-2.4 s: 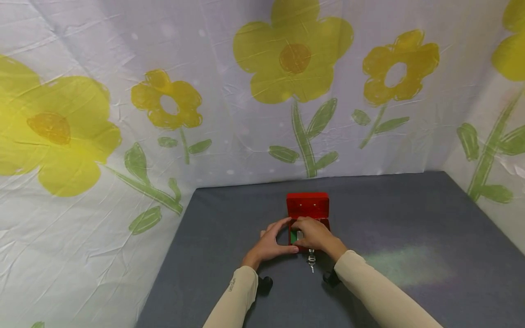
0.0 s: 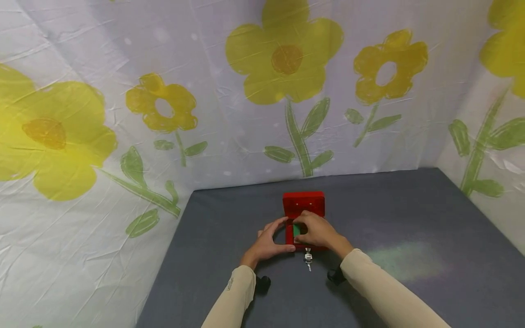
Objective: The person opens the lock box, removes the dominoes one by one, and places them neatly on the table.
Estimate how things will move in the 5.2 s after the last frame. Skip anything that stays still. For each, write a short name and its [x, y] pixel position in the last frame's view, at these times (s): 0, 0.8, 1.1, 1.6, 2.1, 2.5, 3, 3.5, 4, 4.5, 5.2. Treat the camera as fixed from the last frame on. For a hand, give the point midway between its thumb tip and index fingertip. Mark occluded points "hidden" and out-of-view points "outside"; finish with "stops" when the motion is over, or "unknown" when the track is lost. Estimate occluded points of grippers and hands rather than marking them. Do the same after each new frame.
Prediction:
green domino: [297, 231] [303, 230] [306, 229] [315, 229] [319, 231] [323, 231] [330, 232] [335, 233] [339, 236] stops
right hand: [290, 231] [295, 230] [298, 229] [306, 230] [311, 230] [316, 231] [321, 231] [327, 232] [331, 235] stops

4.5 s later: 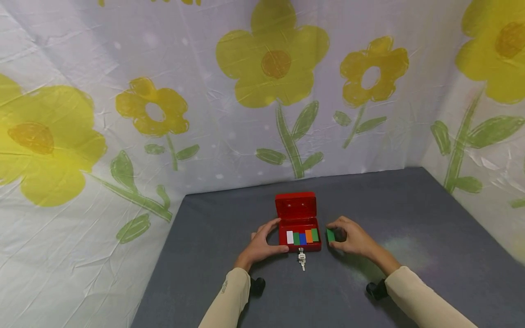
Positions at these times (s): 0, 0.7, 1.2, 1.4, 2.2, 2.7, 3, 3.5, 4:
right hand: [323, 235] [324, 236] [324, 237] [324, 237] [325, 238] [323, 236] [320, 234] [317, 230] [307, 229]

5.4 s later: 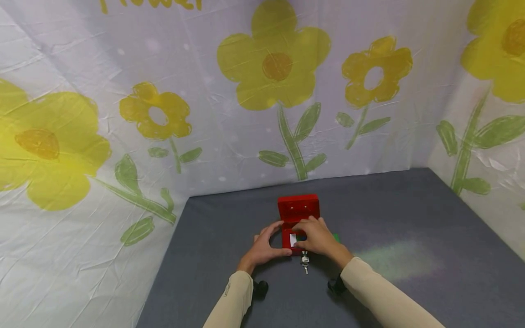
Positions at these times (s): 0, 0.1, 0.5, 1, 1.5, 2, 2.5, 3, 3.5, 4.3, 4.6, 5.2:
white domino: [293, 240] [293, 240] [293, 240] [293, 239] [293, 240] [293, 239] [293, 239] [293, 238] [292, 235] [294, 233] [295, 231] [299, 230]

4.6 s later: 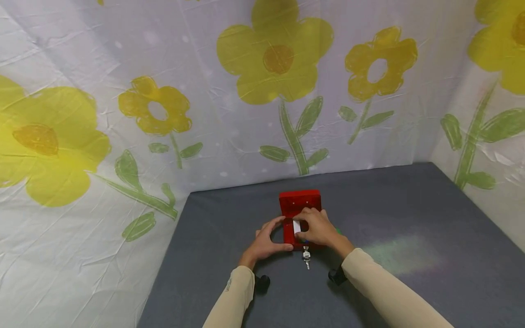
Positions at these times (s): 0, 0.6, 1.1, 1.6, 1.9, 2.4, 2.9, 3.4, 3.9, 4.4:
white domino: [297, 227] [301, 226] [303, 224] [306, 225] [307, 224] [310, 225] [313, 225] [315, 225] [317, 224] [322, 221]
right hand: [289, 228] [293, 227] [295, 226] [298, 226] [300, 226] [303, 226] [305, 226] [307, 225] [308, 224] [315, 221]

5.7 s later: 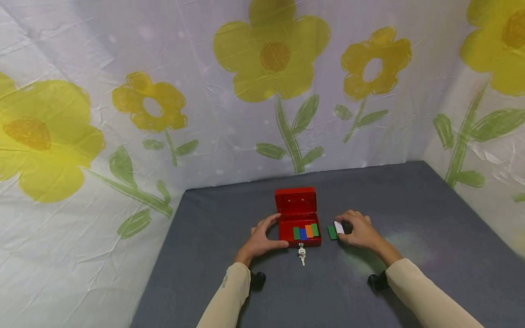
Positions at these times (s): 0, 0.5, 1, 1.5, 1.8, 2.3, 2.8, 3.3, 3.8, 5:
right hand: [331, 226] [331, 229] [330, 231] [330, 231] [330, 230] [321, 224] [307, 224] [297, 227] [293, 230] [290, 233]

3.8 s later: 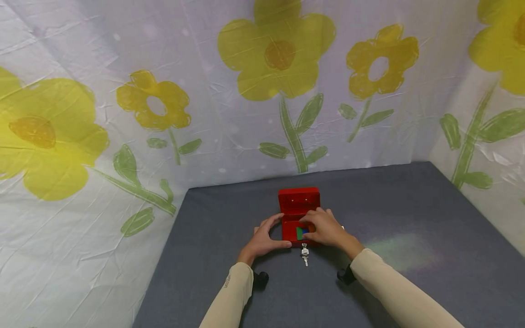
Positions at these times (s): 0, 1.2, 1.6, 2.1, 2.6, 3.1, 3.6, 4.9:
green domino: [299, 233] [299, 233] [299, 232] [299, 230] [299, 227] [303, 225] [308, 223] [335, 226]
right hand: [296, 231] [293, 233] [293, 234] [292, 231] [292, 228] [296, 225] [300, 224] [327, 225]

